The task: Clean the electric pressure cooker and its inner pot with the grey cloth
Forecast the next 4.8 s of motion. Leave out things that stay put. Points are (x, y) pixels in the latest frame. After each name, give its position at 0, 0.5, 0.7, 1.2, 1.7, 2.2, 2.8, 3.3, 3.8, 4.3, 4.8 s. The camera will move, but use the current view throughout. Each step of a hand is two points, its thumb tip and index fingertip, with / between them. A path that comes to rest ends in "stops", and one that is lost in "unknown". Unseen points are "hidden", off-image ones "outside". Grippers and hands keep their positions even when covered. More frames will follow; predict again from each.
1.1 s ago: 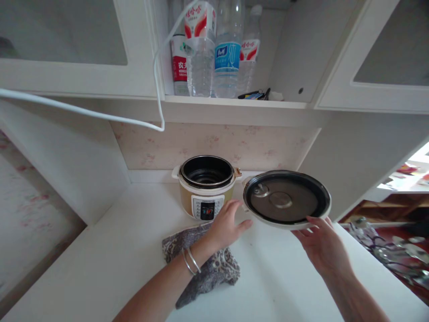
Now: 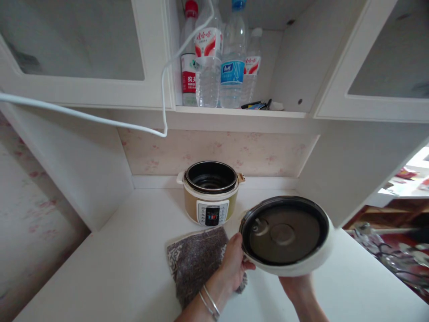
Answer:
white and brown cooker lid: (286, 234) (263, 198) (250, 187) (212, 173) stops
grey patterned cloth: (200, 264) (200, 264) (200, 264) (200, 264) (200, 264) (200, 264) (198, 270) (223, 250) (279, 194) (232, 178) (189, 185)
left hand: (244, 232)/(249, 236) (213, 234)/(219, 241) (202, 238)/(206, 246) (197, 237)/(201, 247) (197, 236)/(202, 246) (198, 237)/(201, 247) (187, 235)/(190, 240) (185, 252)/(186, 262) (188, 257)/(191, 267) stops
right hand: (290, 244)/(287, 232) (272, 181)/(274, 175) (250, 167)/(253, 161) (202, 157)/(206, 151) (198, 162)/(202, 158) (199, 161)/(205, 158) (200, 288)/(192, 259) (244, 270)/(225, 248) (270, 187)/(274, 183) (226, 180)/(226, 171) (182, 198)/(174, 196)

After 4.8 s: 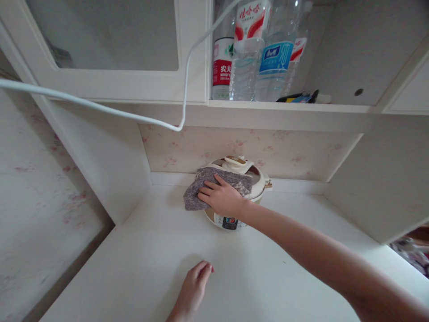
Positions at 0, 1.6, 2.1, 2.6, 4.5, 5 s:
white and brown cooker lid: (235, 174) (235, 175) (237, 180) (239, 196) (236, 199) (236, 199)
gold electric pressure cooker: (233, 202) (233, 200) (234, 206) (236, 229) stops
grey patterned cloth: (213, 186) (270, 185) (275, 191) (281, 199) hidden (189, 195)
left hand: (211, 263)/(213, 275) (199, 174)/(199, 177) (206, 178)/(207, 179) (196, 192)/(195, 188) (194, 190)/(196, 187) (186, 209)/(190, 213)
right hand: (208, 201)/(199, 197) (270, 173)/(264, 173) unknown

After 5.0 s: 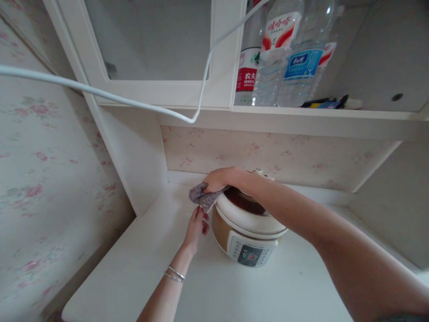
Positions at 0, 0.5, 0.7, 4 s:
grey patterned cloth: (204, 194) (226, 219) (239, 236) (226, 174)
left hand: (203, 207)/(206, 211) (195, 210)/(195, 207) (205, 200)/(205, 198) (211, 194)/(212, 191)
right hand: (207, 195)/(209, 194) (222, 247)/(220, 242) (243, 263)/(235, 254) (224, 175)/(226, 175)

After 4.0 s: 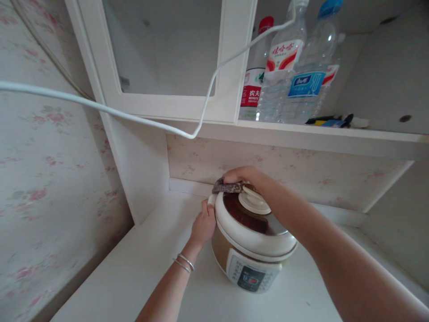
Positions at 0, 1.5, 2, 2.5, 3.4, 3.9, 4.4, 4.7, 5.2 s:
white and brown cooker lid: (255, 217) (255, 217) (282, 219) (315, 225) (341, 210) stops
gold electric pressure cooker: (252, 250) (252, 250) (279, 256) (310, 260) (333, 237) stops
grey patterned cloth: (228, 187) (336, 309) outside outside outside stops
left hand: (211, 206)/(213, 202) (207, 203)/(209, 199) (227, 212)/(225, 207) (264, 228)/(251, 217) (300, 208)/(285, 200) (255, 264)/(260, 269) (245, 281)/(248, 278) (246, 279)/(249, 280) (248, 281)/(250, 283)
right hand: (225, 187)/(228, 187) (342, 294)/(334, 292) outside/(406, 313) outside (360, 254)/(384, 251) (298, 294)/(290, 279) (248, 295)/(241, 275) (249, 295)/(241, 277) (249, 295)/(240, 281)

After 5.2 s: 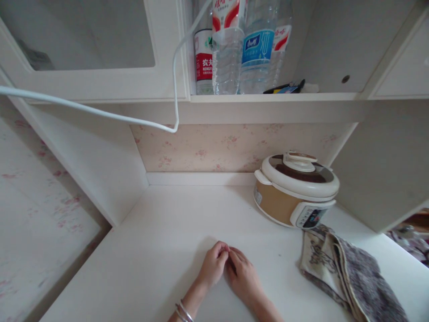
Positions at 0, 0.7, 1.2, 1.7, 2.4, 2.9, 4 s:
right hand: (230, 262)/(222, 253) (231, 263)/(222, 251) (232, 263)/(222, 252) (231, 263)/(221, 252) (232, 263)/(222, 252) (231, 263)/(222, 254) (334, 218)/(326, 205)

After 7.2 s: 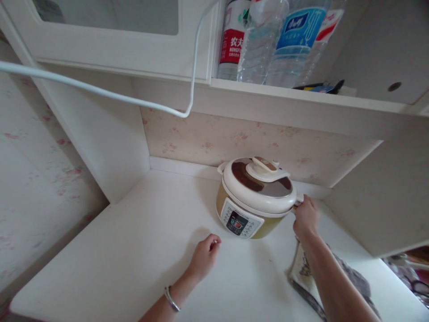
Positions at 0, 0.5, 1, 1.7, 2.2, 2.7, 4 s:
white and brown cooker lid: (259, 183) (220, 177) (187, 166) (159, 158) stops
gold electric pressure cooker: (254, 207) (217, 203) (186, 191) (159, 182) stops
grey patterned cloth: (315, 279) (315, 279) (315, 279) (315, 279) (315, 279) hidden (111, 258)
left hand: (219, 244)/(221, 245) (211, 239)/(212, 242) (184, 224)/(186, 226) (161, 210)/(162, 211) (171, 213)/(172, 215) (178, 217)/(178, 217) (182, 232)/(184, 226)
right hand: (302, 197)/(296, 197) (259, 185)/(255, 189) (225, 171)/(219, 172) (197, 159)/(192, 162) (213, 179)/(211, 177) unknown

